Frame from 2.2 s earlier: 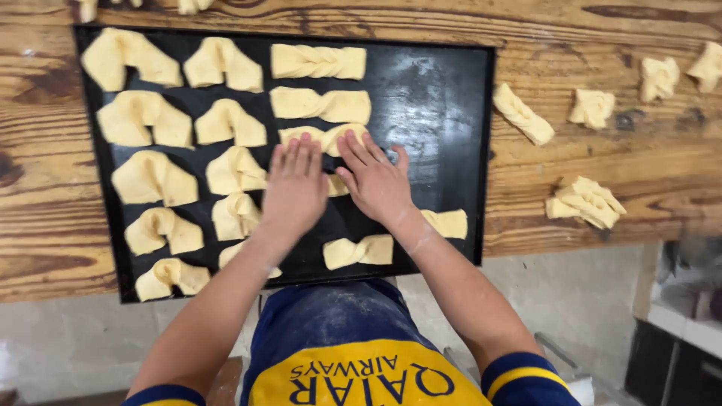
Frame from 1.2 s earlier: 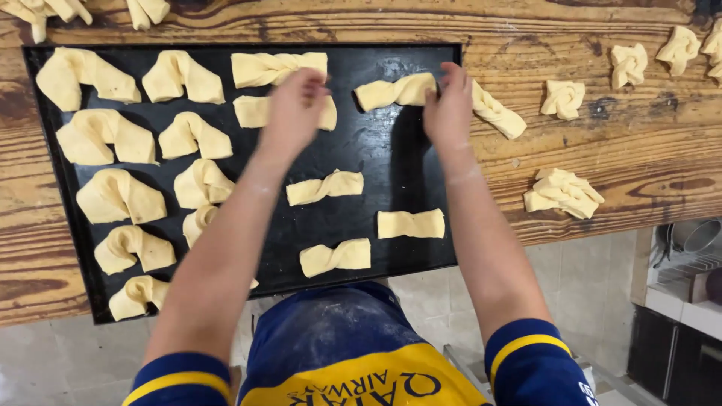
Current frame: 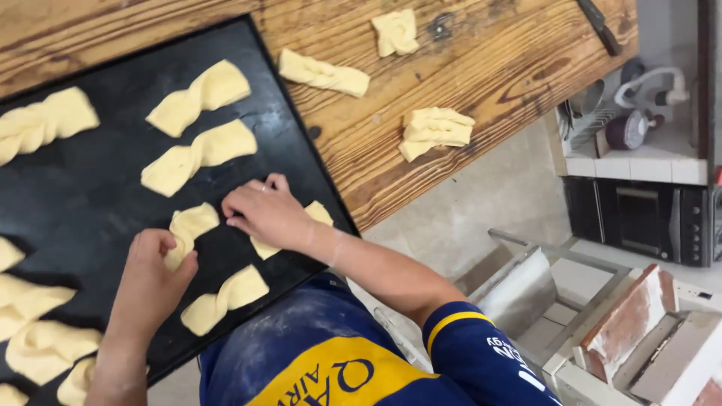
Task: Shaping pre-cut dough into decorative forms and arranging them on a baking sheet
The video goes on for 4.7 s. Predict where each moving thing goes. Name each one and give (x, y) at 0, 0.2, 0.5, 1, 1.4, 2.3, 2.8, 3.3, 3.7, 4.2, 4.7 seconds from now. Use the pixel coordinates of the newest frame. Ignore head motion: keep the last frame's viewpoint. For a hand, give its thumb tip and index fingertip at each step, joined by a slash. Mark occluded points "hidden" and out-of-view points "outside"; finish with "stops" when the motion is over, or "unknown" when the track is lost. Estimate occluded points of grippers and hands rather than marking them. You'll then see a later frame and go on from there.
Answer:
narrow twisted dough bow: (188, 231) (180, 238) (180, 238) (180, 238) (180, 238) (180, 238) (192, 225) (276, 193) stops
braided dough strip: (440, 122) (440, 122) (433, 121) (450, 107) (395, 102) (51, 177) (58, 173) stops
braided dough strip: (439, 134) (439, 134) (439, 134) (439, 134) (439, 134) (439, 134) (439, 134) (439, 134) (432, 127) (442, 136) (223, 235)
left hand: (191, 258)/(173, 251) (197, 231)/(156, 203) (371, 129)/(368, 115) (427, 108)/(426, 112) (370, 105)/(367, 83) outside (174, 258)/(154, 241) (256, 208)/(245, 190) (185, 260)/(188, 249) (193, 263)/(192, 248) (170, 269)/(163, 239)
right hand: (230, 220)/(232, 217) (358, 147)/(366, 123) (459, 107)/(460, 120) (470, 99)/(469, 101) (442, 86)/(433, 80) (105, 187)/(74, 174) (188, 213)/(167, 191) (297, 206)/(286, 157) (463, 114)/(464, 121) (456, 143)/(473, 130) (250, 235)/(241, 215)

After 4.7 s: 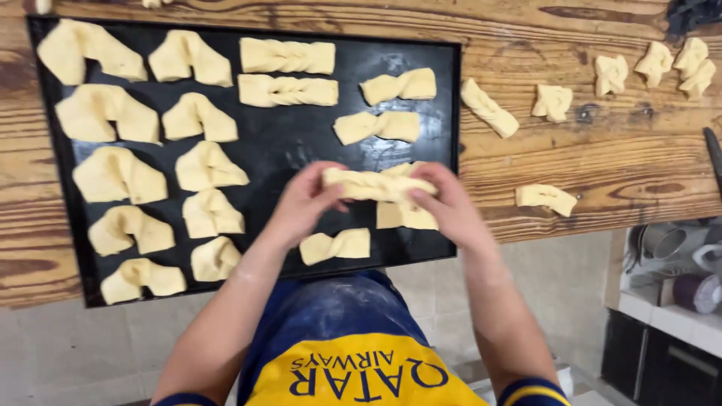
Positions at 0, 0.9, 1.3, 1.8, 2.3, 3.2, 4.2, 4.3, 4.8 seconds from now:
wide twisted dough bow: (377, 126) (377, 126) (377, 126) (394, 136) (403, 117) stops
braided dough strip: (378, 186) (294, 125) stops
braided dough strip: (546, 198) (546, 198) (546, 198) (546, 198) (546, 198) (374, 182) (297, 156) stops
braided dough strip: (490, 108) (490, 108) (490, 108) (490, 108) (490, 108) (490, 108) (490, 108) (486, 108) (498, 131)
left hand: (342, 189)/(344, 167) (262, 129)/(256, 122) (254, 114)/(245, 100) (278, 189)/(280, 174) (325, 200)/(329, 188) (333, 193)/(327, 169) (226, 157)/(217, 144) (224, 182)/(219, 172) (318, 194)/(324, 182)
right hand: (411, 191)/(412, 173) (319, 123)/(320, 113) (354, 116)/(355, 101) (390, 155)/(392, 122) (577, 194)/(595, 198) (413, 175)/(422, 163) (495, 117)/(517, 108) (511, 125)/(521, 129) (493, 139)/(522, 127)

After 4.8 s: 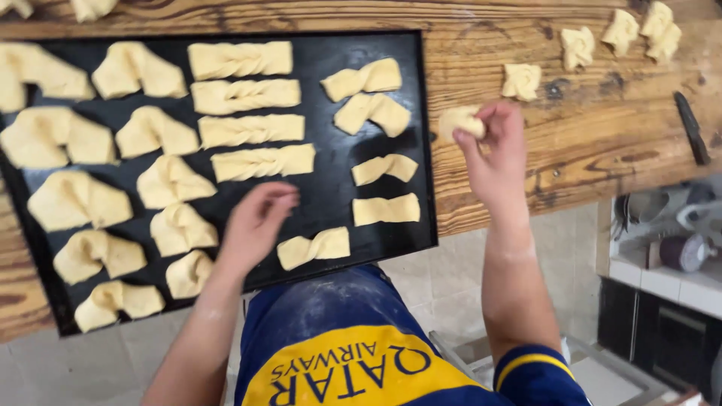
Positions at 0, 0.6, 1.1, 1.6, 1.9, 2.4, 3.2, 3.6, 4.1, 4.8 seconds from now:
twisted dough bow: (361, 79) (361, 79) (361, 79) (361, 79) (361, 79) (369, 74) (317, 220) (277, 227) (272, 222) (279, 220)
twisted dough bow: (314, 248) (314, 248) (314, 248) (321, 251) (376, 233) (394, 224) stops
braided dough strip: (463, 122) (277, 192) stops
left hand: (287, 199)/(293, 187) (239, 200)/(239, 193) (280, 243)/(275, 229) (309, 265)/(300, 254) (364, 243)/(359, 227) (362, 85)/(339, 58) (300, 231)/(299, 218) (251, 235)/(244, 225) (265, 257)/(263, 229) (272, 250)/(270, 228)
right hand: (458, 130)/(485, 116) (302, 192)/(314, 178) (368, 211)/(366, 193) (342, 253)/(347, 242) (403, 229)/(407, 213) (412, 80)/(428, 57) (331, 212)/(336, 205) (290, 221)/(300, 216) (283, 252)/(281, 223) (324, 232)/(317, 208)

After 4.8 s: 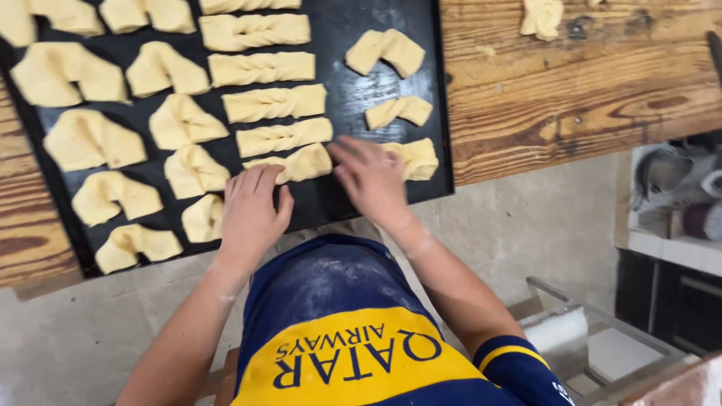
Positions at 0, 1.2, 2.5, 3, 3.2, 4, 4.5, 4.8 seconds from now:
wide twisted dough bow: (385, 51) (385, 51) (385, 51) (366, 18) outside outside stops
narrow twisted dough bow: (398, 111) (398, 111) (398, 111) (398, 111) (398, 111) (398, 111) (401, 119) (398, 95)
twisted dough bow: (415, 167) (292, 201) (342, 149) stops
left hand: (285, 190)/(282, 168) (291, 237)/(286, 206) (370, 67)/(361, 53) (352, 19)/(353, 2) outside (346, 5)/outside (390, 130)/(379, 123) (376, 98)/(381, 90)
right hand: (337, 171)/(328, 147) (314, 230)/(309, 199) (398, 59)/(411, 49) (387, 2)/outside outside (374, 6)/outside (414, 123)/(417, 108) (418, 81)/(409, 79)

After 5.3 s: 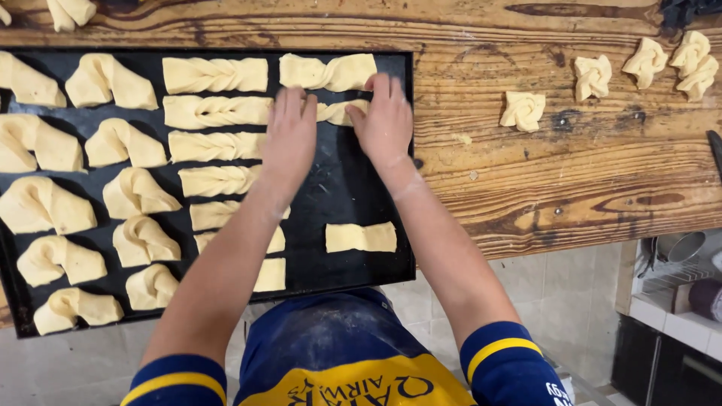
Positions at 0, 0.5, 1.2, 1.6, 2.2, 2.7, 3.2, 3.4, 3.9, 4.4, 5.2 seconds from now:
narrow twisted dough bow: (337, 113) (330, 103) (327, 108) (327, 112) (323, 104) (337, 110) (331, 105) stops
flat dough bow: (361, 237) (361, 237) (361, 237) (361, 237) (361, 237) (361, 237) (361, 237) (361, 237) (363, 257) (361, 272) (370, 280)
left hand: (308, 111)/(312, 101) (325, 151)/(324, 115) (303, 117)/(294, 95) (303, 112)/(293, 106) (297, 107)/(281, 88) (311, 104)/(308, 97) (300, 117)/(297, 91) (339, 225)/(338, 199) (350, 257)/(344, 234) (362, 279)/(362, 259) (362, 291)/(358, 284)
right hand: (349, 112)/(370, 90) (343, 139)/(330, 106) (366, 107)/(358, 91) (367, 103)/(367, 96) (355, 107)/(370, 95) (360, 107)/(384, 83) (368, 117)/(364, 90) (379, 216)/(387, 184) (382, 262)/(384, 236) (383, 286)/(380, 269) (368, 277)/(369, 266)

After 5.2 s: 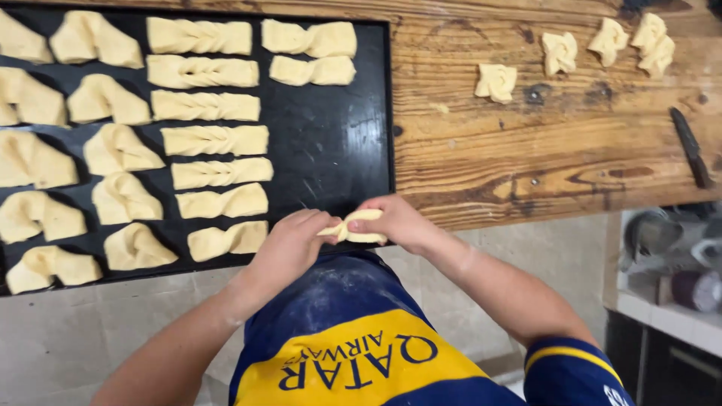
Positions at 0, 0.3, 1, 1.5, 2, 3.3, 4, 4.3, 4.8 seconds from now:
flat dough bow: (351, 228) (355, 216) (315, 103) (311, 95) (310, 99) stops
square dough pinwheel: (496, 82) (496, 82) (496, 82) (496, 82) (496, 82) (485, 78) (313, 162) (303, 149) (306, 143)
star-shaped dough pinwheel: (558, 52) (558, 52) (558, 52) (558, 52) (558, 52) (558, 52) (544, 52) (377, 137) (362, 139)
left hand: (342, 235)/(338, 230) (331, 231)/(338, 225) (300, 104)/(295, 84) (316, 141)/(306, 103) (310, 119)/(306, 121) (401, 175)/(402, 165) (317, 164)/(300, 152) (306, 146)/(286, 137) (306, 143)/(274, 127)
right hand: (349, 227)/(351, 219) (342, 211)/(345, 210) (331, 108)/(339, 92) (316, 125)/(313, 95) (316, 102)/(315, 100) (481, 77)/(504, 70) (537, 48)/(569, 38) (383, 128)/(393, 105) (371, 126)/(381, 103)

